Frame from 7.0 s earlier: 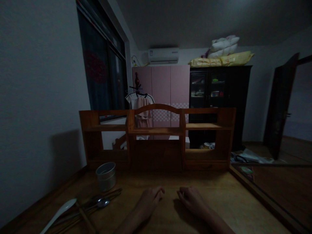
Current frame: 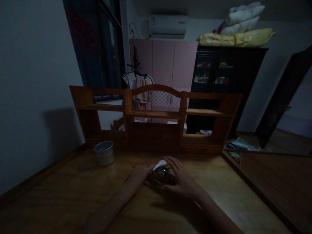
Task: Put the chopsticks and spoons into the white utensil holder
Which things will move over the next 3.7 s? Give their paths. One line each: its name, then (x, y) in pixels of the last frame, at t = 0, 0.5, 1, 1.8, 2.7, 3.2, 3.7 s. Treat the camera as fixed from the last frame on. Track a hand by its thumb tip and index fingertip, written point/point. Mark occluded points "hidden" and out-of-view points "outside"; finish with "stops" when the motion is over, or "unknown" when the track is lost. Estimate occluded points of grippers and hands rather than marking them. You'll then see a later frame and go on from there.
bunch of chopsticks and spoons: (157, 175) (158, 177) (156, 178) (151, 177) (153, 181) (149, 185) (149, 186)
left hand: (149, 173)/(155, 166) (148, 173)/(156, 168) (141, 171)/(149, 161) (123, 162)/(131, 148) (147, 164)/(147, 167) (129, 147)/(120, 141) unknown
right hand: (165, 188)/(165, 160) (163, 197)/(162, 166) (165, 193)/(165, 174) (164, 190)/(163, 175) (162, 192)/(162, 176) (162, 202)/(161, 178) (164, 187)/(162, 174)

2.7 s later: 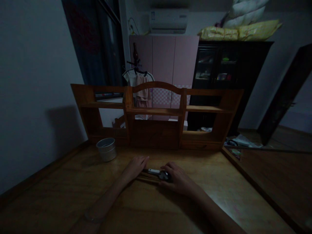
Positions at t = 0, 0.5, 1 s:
left hand: (147, 159)/(148, 163) (130, 143)/(121, 138) unknown
right hand: (162, 186)/(161, 171) (162, 195)/(161, 173) (164, 181)/(162, 169)

